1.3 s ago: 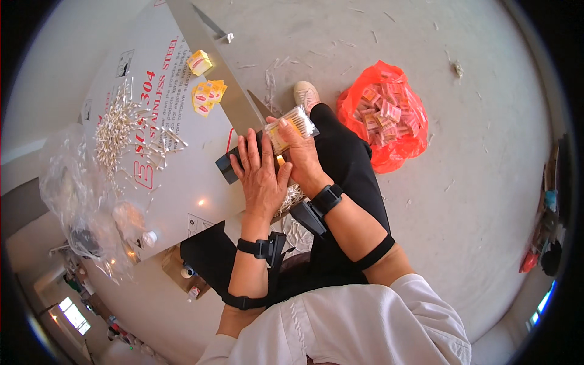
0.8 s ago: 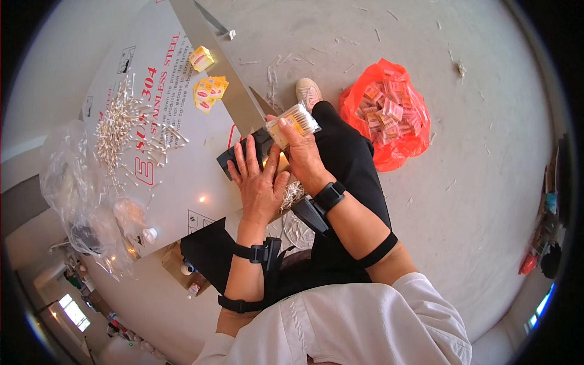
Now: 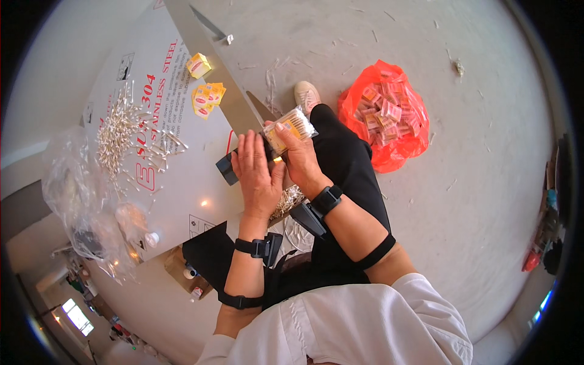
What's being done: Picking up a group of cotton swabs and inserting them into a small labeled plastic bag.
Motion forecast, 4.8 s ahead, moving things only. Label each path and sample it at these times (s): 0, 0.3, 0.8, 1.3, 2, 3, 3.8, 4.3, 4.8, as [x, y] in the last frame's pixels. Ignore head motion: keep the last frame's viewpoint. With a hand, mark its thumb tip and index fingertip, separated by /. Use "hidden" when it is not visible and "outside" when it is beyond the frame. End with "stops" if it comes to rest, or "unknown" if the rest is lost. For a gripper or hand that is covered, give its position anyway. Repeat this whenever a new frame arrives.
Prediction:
small labeled plastic bag of cotton swabs: [290, 130] [303, 123] [306, 148] [262, 194] [245, 186] [235, 189] [232, 193] [229, 189] [223, 186]
left hand: [285, 161]/[258, 134] [282, 159]/[259, 132] [267, 169]/[264, 145] [251, 208]/[248, 205] [241, 193]/[234, 194] [232, 193]/[225, 195] [224, 196]/[222, 197] [222, 189]/[220, 191] [214, 190]/[214, 194]
right hand: [278, 124]/[270, 123] [297, 113]/[292, 110] [311, 129]/[297, 137] [254, 173]/[256, 189] [253, 192]/[245, 176] [246, 184]/[243, 184] [244, 190]/[240, 188] [238, 188]/[233, 183] [232, 178]/[234, 178]

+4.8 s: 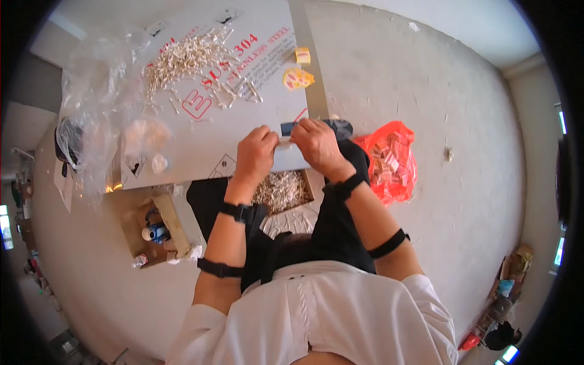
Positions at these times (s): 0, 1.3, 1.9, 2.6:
small labeled plastic bag of cotton swabs: [285, 142] [282, 120] [278, 142] [280, 161]
left hand: [273, 143]/[273, 144] [272, 133]/[274, 132] [282, 173]/[285, 145] [273, 165]/[273, 150]
right hand: [295, 140]/[299, 139] [291, 129]/[290, 127] [290, 168]/[289, 163] [293, 158]/[298, 157]

